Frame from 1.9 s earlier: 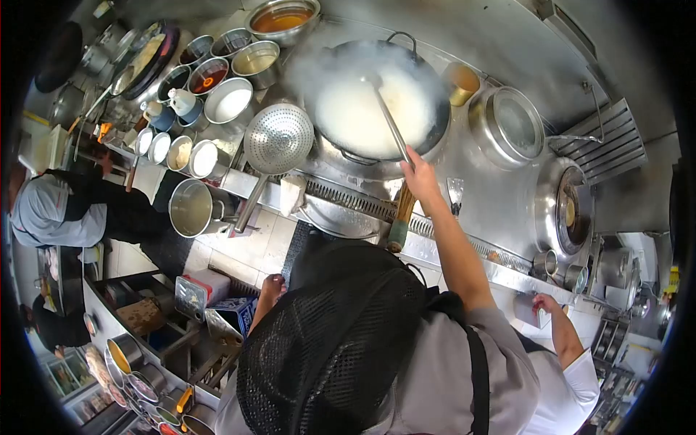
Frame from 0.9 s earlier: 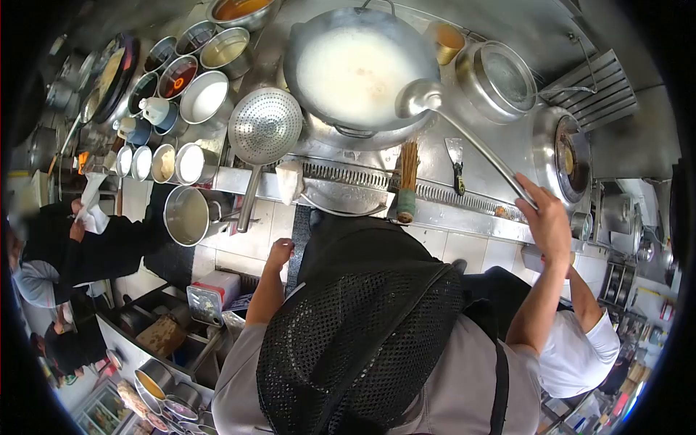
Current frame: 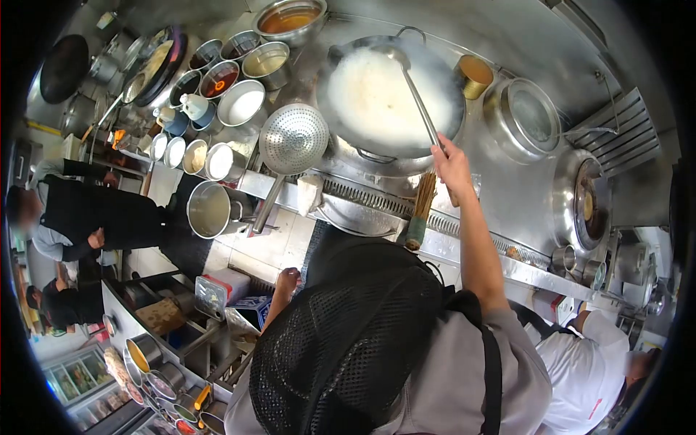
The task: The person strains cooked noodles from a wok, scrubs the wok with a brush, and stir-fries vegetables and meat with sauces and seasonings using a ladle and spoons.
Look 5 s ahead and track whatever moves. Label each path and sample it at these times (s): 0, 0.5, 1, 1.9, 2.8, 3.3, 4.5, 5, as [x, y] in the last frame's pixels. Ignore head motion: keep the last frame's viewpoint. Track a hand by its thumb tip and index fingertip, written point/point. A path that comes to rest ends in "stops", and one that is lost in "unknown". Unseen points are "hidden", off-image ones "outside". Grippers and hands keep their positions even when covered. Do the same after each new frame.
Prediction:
long steel ladle: [420, 104] [405, 131] [448, 168] [428, 134] [411, 160] [401, 149] [420, 129] [418, 108]
left hand: [299, 271]/[299, 268] [301, 270]/[302, 268] [303, 248]/[303, 247] [294, 257]/[295, 257] [294, 271]/[296, 274] [293, 261]/[293, 260] [292, 257]/[293, 255] [301, 269]/[300, 268]
right hand: [434, 145]/[441, 131] [434, 178]/[435, 157] [483, 222]/[484, 199] [445, 189]/[450, 169] [429, 176]/[422, 184] [416, 195]/[418, 180] [438, 180]/[444, 158] [426, 139]/[431, 129]

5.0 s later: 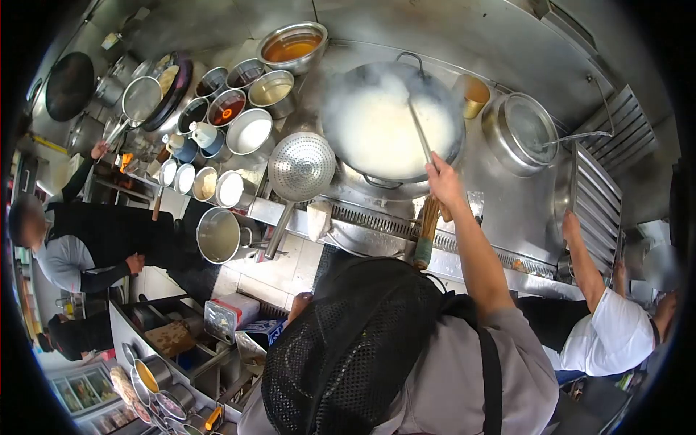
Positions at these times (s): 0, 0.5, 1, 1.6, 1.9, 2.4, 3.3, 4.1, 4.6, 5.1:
long steel ladle: [420, 133] [422, 175] [485, 185] [419, 157] [421, 132] [407, 160] [476, 202] [426, 132] [472, 182] [475, 224]
left hand: [311, 292]/[310, 291] [308, 278]/[311, 278] [313, 273]/[315, 272] [307, 278]/[309, 277] [307, 290]/[309, 291] [310, 289]/[311, 292] [307, 268]/[308, 267] [306, 287]/[309, 285] [308, 275]/[310, 276] [307, 256]/[304, 251]
right hand: [429, 163]/[433, 152] [456, 219]/[451, 197] [526, 244]/[525, 217] [439, 206]/[442, 184] [430, 164]/[435, 149] [432, 198]/[431, 177] [517, 253]/[515, 226] [440, 185]/[446, 169] [468, 234]/[477, 221] [463, 258]/[473, 248]

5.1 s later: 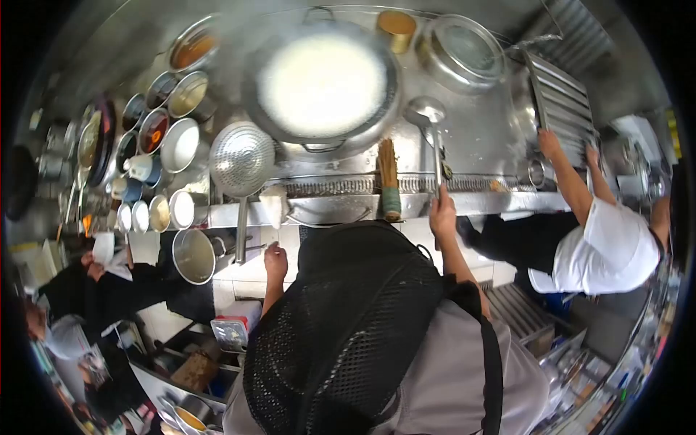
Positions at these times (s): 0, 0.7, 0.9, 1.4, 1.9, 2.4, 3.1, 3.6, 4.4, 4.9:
long steel ladle: [437, 158] [431, 169] [429, 169] [431, 163] [436, 165] [439, 171] [416, 134] [295, 221] [251, 195] [335, 184]
folded white cloth: [273, 206] [273, 206] [265, 208] [257, 214] [274, 212] [292, 194] [305, 210] [272, 225] [312, 201] [291, 199]
left hand: [280, 244]/[275, 240] [274, 200]/[271, 198] [249, 199]/[264, 186] [249, 202]/[259, 188] [265, 190]/[274, 190] [281, 170]/[292, 172] [280, 207]/[297, 187] [270, 204]/[257, 201] [313, 185]/[303, 175] [289, 179]/[285, 174]
right hand: [435, 196]/[443, 183] [433, 219]/[450, 204] [435, 217]/[452, 201] [430, 218]/[439, 204] [433, 213]/[439, 214] [436, 220]/[443, 221] [447, 208]/[453, 205] [379, 240]/[380, 225] [362, 231]/[363, 213] [415, 231]/[417, 221]

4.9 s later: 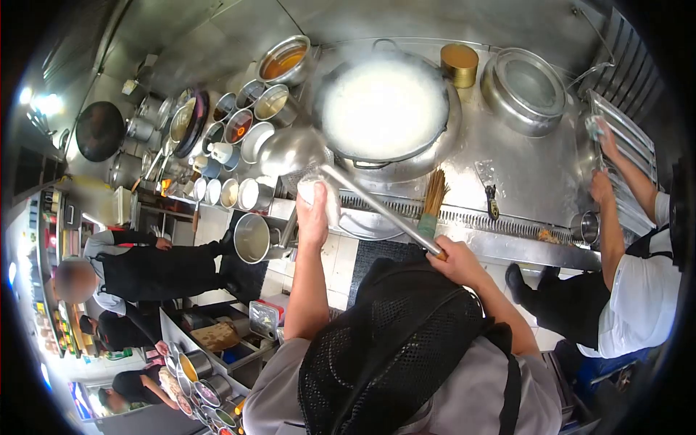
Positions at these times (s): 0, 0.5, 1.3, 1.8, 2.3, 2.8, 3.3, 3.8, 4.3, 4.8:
long steel ladle: [364, 196] [480, 160] [404, 129] [387, 117] [426, 145] [461, 129] [428, 136] [389, 101] [423, 143] [464, 141]
folded white cloth: [321, 198] [318, 243] [371, 168] [356, 184] [319, 219] [329, 211] [341, 191] [359, 169] [351, 190] [315, 221]
left hand: [320, 181]/[322, 178] [321, 231]/[318, 227] [369, 152]/[367, 159] [350, 169]/[358, 169] [303, 203]/[325, 207] [313, 193]/[335, 197] [325, 173]/[345, 177] [367, 157]/[369, 156] [347, 175]/[352, 177] [309, 209]/[318, 206]
right hand: [429, 254]/[435, 246] [507, 240]/[516, 223] [437, 170]/[438, 149] [410, 151]/[411, 129] [474, 189]/[465, 166] [526, 194]/[512, 159] [465, 185]/[461, 160] [413, 142]/[415, 122] [472, 181]/[461, 159] [530, 194]/[518, 159]

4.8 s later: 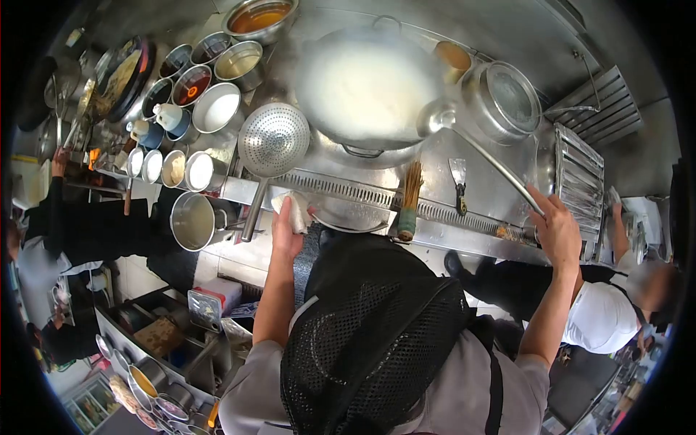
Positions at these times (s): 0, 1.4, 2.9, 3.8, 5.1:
long steel ladle: [486, 154] [455, 158] [457, 197] [473, 177] [367, 29]
large black wok: [371, 89] [371, 89] [374, 90] [371, 90] [339, 109]
folded white cloth: [291, 210] [318, 191] [348, 155] [347, 158] [303, 198]
left hand: [286, 197]/[293, 192] [309, 173]/[321, 172] [356, 140]/[360, 141] [352, 147]/[354, 145] [312, 192]/[319, 185]
right hand: [537, 214]/[534, 185] [460, 223]/[468, 210] [440, 245]/[456, 231] [453, 232]/[468, 219] [438, 63]/[420, 34]

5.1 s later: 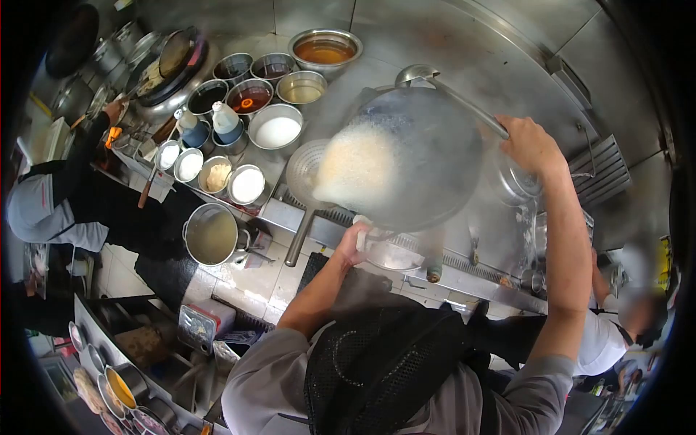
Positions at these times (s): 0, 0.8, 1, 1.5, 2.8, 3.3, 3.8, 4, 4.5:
long steel ladle: [465, 104] [430, 68] [455, 75] [536, 187] [494, 176] [450, 173] [459, 174] [509, 178] [541, 201]
large black wok: [405, 159] [398, 140] [408, 141] [423, 143] [416, 145] stops
perforated steel strainer: [310, 174] [310, 174] [310, 174] [310, 174] [315, 175] [316, 181] [333, 156] [351, 137] [390, 123]
folded white cloth: [361, 232] [358, 234] [362, 234] [401, 199] [344, 232] [344, 232] [344, 232] [344, 232] hidden
left hand: [372, 227]/[377, 222] [361, 220]/[378, 215] [366, 230]/[376, 222] [408, 190]/[408, 190] [302, 231]/[292, 227] [323, 250]/[317, 251] [347, 242]/[341, 244] [371, 225]/[363, 225] [386, 189]/[380, 168]
right hand: [511, 143]/[500, 118] [499, 96]/[487, 89] [516, 119]/[508, 99] [527, 215]/[532, 211] [490, 203]/[488, 203] [461, 218]/[458, 205] [472, 217]/[470, 199] [503, 219]/[511, 204] [538, 210]/[538, 215]

